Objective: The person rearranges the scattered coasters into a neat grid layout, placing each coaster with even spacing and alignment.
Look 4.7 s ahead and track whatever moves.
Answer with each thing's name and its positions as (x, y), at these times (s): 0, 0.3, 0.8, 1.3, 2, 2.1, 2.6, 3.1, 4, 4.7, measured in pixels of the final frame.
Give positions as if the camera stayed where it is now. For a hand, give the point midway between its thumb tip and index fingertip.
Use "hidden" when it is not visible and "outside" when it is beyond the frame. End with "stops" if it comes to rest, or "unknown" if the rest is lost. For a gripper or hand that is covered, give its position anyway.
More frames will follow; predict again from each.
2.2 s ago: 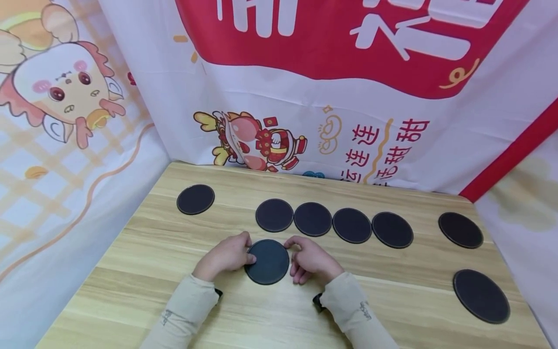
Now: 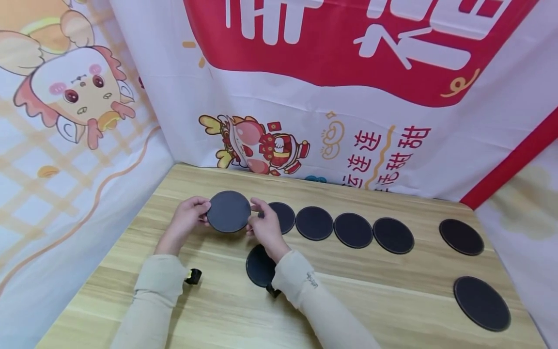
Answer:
round black coaster: (228, 211) (240, 213) (262, 217) (282, 221) (303, 241) (306, 245) (312, 258) (313, 267) stops
left hand: (207, 205) (218, 205) (240, 207) (262, 210) (285, 234) (287, 238) (293, 250) (294, 259) stops
right hand: (246, 209) (255, 205) (275, 211) (295, 215) (317, 234) (318, 238) (323, 252) (323, 257) stops

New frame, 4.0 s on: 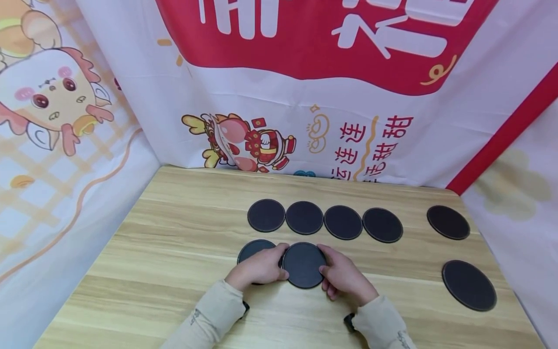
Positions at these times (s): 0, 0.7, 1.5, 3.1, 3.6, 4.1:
left hand: (285, 259) (285, 259) (307, 251) (441, 282) (452, 285) (449, 276)

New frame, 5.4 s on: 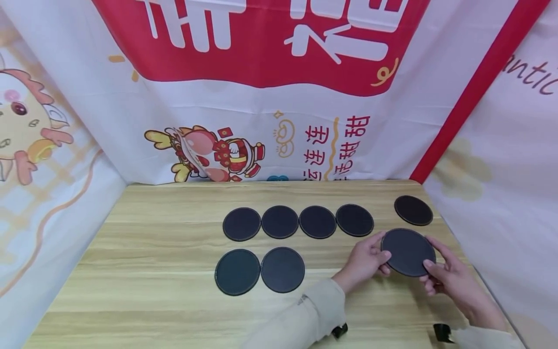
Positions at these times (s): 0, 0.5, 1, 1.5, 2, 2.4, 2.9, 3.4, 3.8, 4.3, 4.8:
round black coaster: (408, 252) (389, 251) (360, 252) (340, 256) (329, 262) (328, 267) stops
left hand: (384, 242) (366, 240) (341, 242) (321, 247) (309, 257) (301, 261) (301, 259) (303, 260) (310, 255) (356, 228) (393, 210)
right hand: (417, 246) (397, 246) (370, 245) (349, 248) (338, 254) (337, 257) (336, 260) (335, 262) (338, 260) (398, 227) (419, 215)

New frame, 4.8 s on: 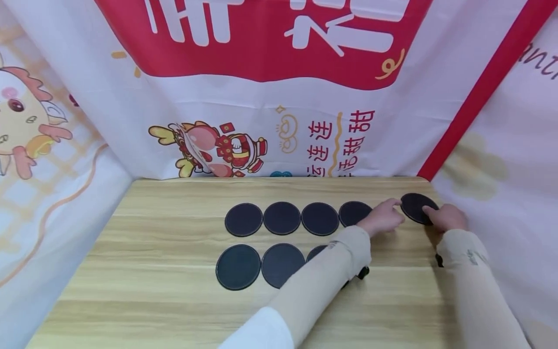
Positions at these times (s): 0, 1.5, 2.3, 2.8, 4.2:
round black coaster: (419, 208) (420, 213) (399, 228) (391, 253) (371, 270)
left hand: (398, 208) (396, 203) (382, 217) (370, 241) (348, 266)
right hand: (426, 214) (430, 216) (412, 229) (402, 248) (384, 266)

